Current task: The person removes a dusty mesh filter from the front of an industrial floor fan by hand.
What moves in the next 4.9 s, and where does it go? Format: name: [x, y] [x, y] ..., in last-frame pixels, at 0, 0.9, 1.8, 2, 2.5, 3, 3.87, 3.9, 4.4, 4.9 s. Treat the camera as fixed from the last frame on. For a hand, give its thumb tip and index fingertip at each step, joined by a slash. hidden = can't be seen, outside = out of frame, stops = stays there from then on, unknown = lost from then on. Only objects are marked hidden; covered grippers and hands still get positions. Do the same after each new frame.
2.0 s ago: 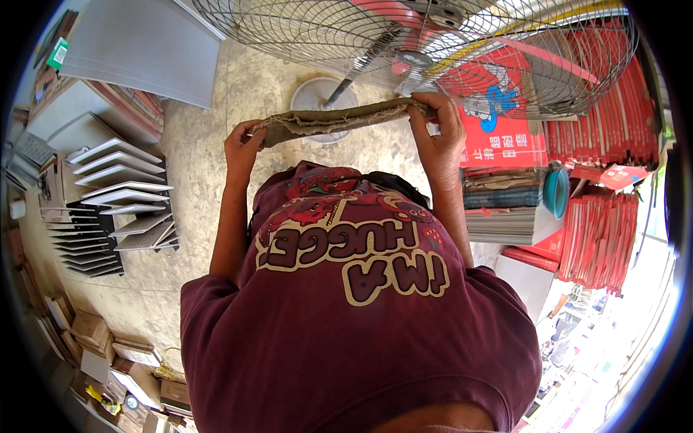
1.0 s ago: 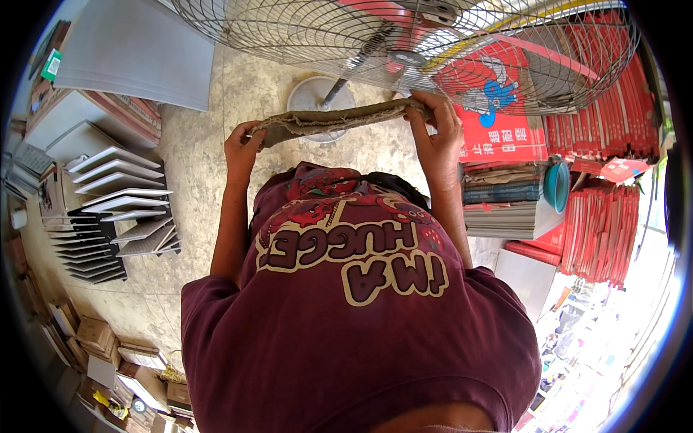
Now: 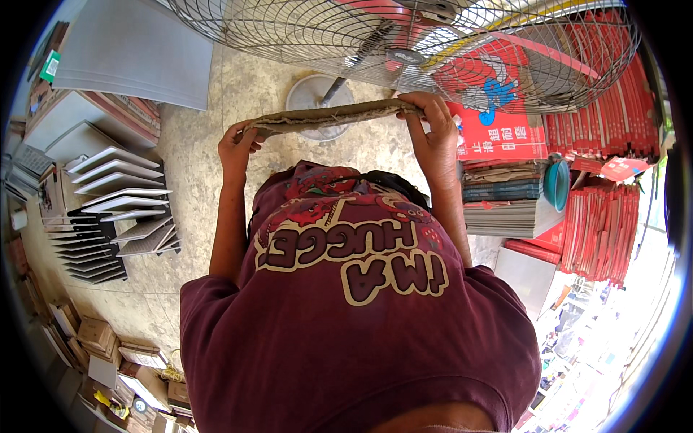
frayed gray-brown cloth: [327, 115] [321, 114] [316, 96] [314, 72] [291, 4] outside outside outside outside [585, 1]
left hand: [253, 129]/[253, 121] [241, 124]/[242, 119] [244, 101]/[245, 93] [250, 71]/[250, 64] [160, 25]/[163, 11] unknown
right hand: [410, 113]/[408, 100] [404, 117]/[403, 102] [387, 97]/[387, 83] [385, 75]/[386, 64] [435, 21]/[441, 3] outside [393, 24]/[397, 7] [400, 23]/[405, 5] [528, 54]/[536, 44] [580, 102]/[578, 91]

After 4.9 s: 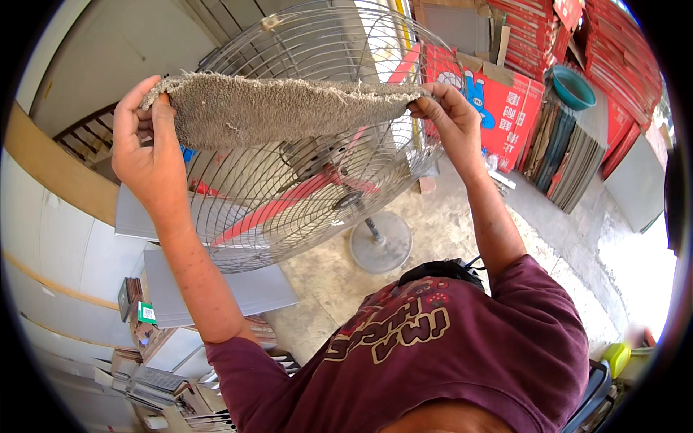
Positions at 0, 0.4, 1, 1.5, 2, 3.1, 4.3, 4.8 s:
frayed gray-brown cloth: [287, 109] [336, 75] [391, 106] [282, 161] [396, 114] [409, 185] [288, 233] [297, 254]
left hand: [158, 99]/[156, 80] [228, 51]/[227, 30] [319, 202]/[312, 189] [298, 239]/[292, 234] [339, 194]/[332, 186] [368, 217]/[365, 213] [240, 274]/[236, 269] [257, 277]/[255, 275]
right hand: [424, 98]/[418, 90] [452, 82]/[447, 76] [413, 6]/outside [274, 87]/[268, 76] [443, 27]/[447, 20] [451, 149]/[450, 148] [346, 187]/[343, 176] [335, 228]/[333, 219]

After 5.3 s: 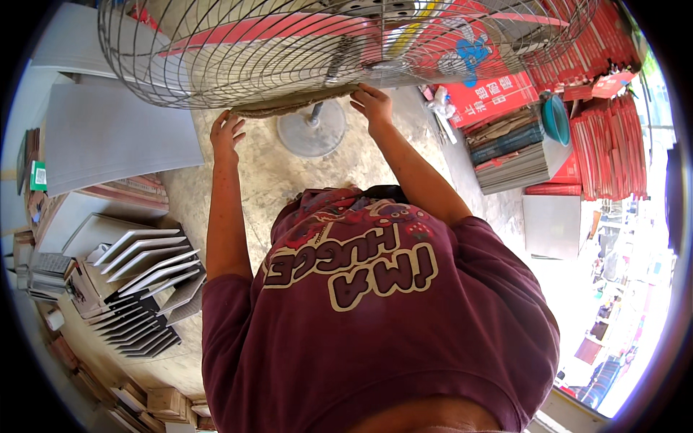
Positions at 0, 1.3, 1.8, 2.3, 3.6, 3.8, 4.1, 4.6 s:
frayed gray-brown cloth: [295, 101] [479, 76] [467, 79] [393, 92] [287, 107] [323, 99] [371, 93] [420, 94]
left hand: [235, 115]/[228, 111] [422, 92]/[416, 69] [406, 95]/[398, 77] [347, 98]/[338, 88] [231, 123]/[223, 116] [264, 116]/[256, 109] [317, 104]/[310, 95] [369, 93]/[362, 88]
right hand: [358, 93]/[359, 85] [576, 74]/[579, 67] [528, 79]/[529, 74] [446, 89]/[446, 86] [346, 98]/[344, 91] [377, 94]/[376, 87] [425, 92]/[424, 84] [474, 90]/[474, 86]

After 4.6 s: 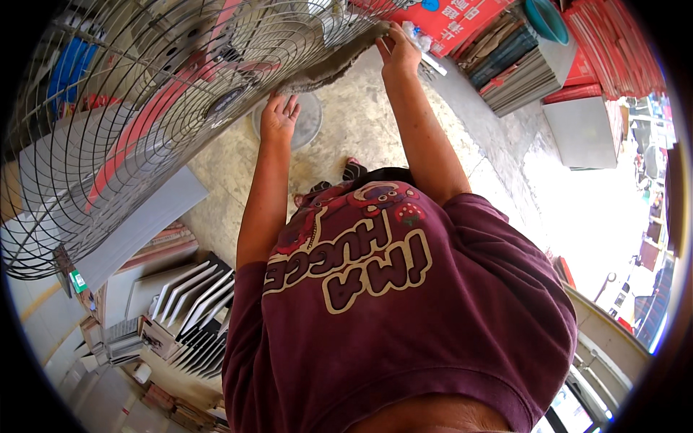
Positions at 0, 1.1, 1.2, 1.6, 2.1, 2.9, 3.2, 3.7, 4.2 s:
frayed gray-brown cloth: [331, 66] [282, 94] [271, 102] [226, 138] [178, 182] [206, 157] [244, 127] [302, 85] [316, 73]
left hand: [279, 95]/[276, 89] [236, 129]/[233, 126] [225, 138]/[221, 135] [186, 179]/[183, 176] [139, 230]/[135, 223] [167, 204]/[162, 198] [197, 170]/[194, 164] [251, 125]/[248, 117] [269, 107]/[265, 98]
right hand: [393, 30]/[395, 22] [337, 59]/[337, 52] [324, 67]/[324, 59] [278, 95]/[277, 91] [225, 134]/[226, 129] [257, 116]/[255, 109] [295, 92]/[294, 85] [359, 52]/[360, 44] [370, 39]/[372, 31]

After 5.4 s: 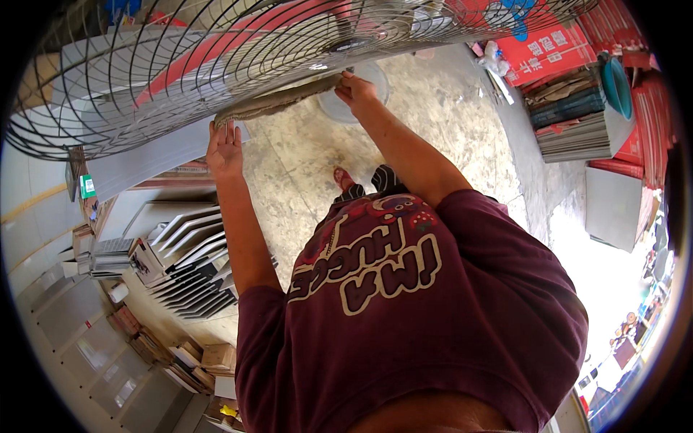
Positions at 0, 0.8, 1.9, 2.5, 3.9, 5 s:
frayed gray-brown cloth: [279, 99] [230, 109] [283, 74] [300, 86] [457, 57] [342, 76]
left hand: [216, 131]/[212, 122] [158, 174]/[151, 151] [187, 141]/[177, 121] [229, 120]/[226, 110] [395, 74]/[392, 65] [286, 98]/[280, 93]
right hand: [341, 79]/[343, 73] [332, 73]/[330, 66] [445, 25]/[444, 7] [385, 61]/[387, 51] [518, 43]/[520, 38] [398, 60]/[400, 54]

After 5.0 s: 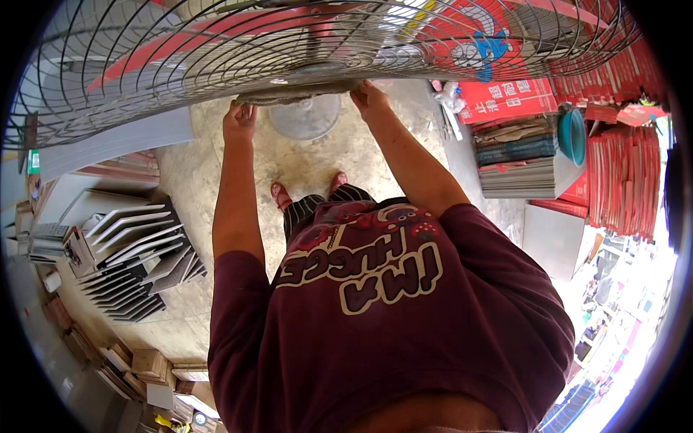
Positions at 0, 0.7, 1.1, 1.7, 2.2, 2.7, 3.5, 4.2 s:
frayed gray-brown cloth: [300, 92] [217, 107] [176, 117] [130, 127] [161, 111] [250, 105] [213, 123] [198, 115]
left hand: [240, 104]/[235, 98] [149, 136]/[146, 125] [105, 155]/[101, 139] [54, 180]/[44, 156] [85, 165]/[70, 142] [172, 124]/[167, 102] [161, 146]/[157, 134] [143, 124]/[141, 117]
right hand: [360, 85]/[362, 80] [297, 89]/[297, 82] [275, 96]/[273, 88] [262, 94]/[261, 86] [301, 95]/[300, 86] [343, 102]/[342, 95] [275, 88]/[274, 75] [257, 95]/[252, 84]

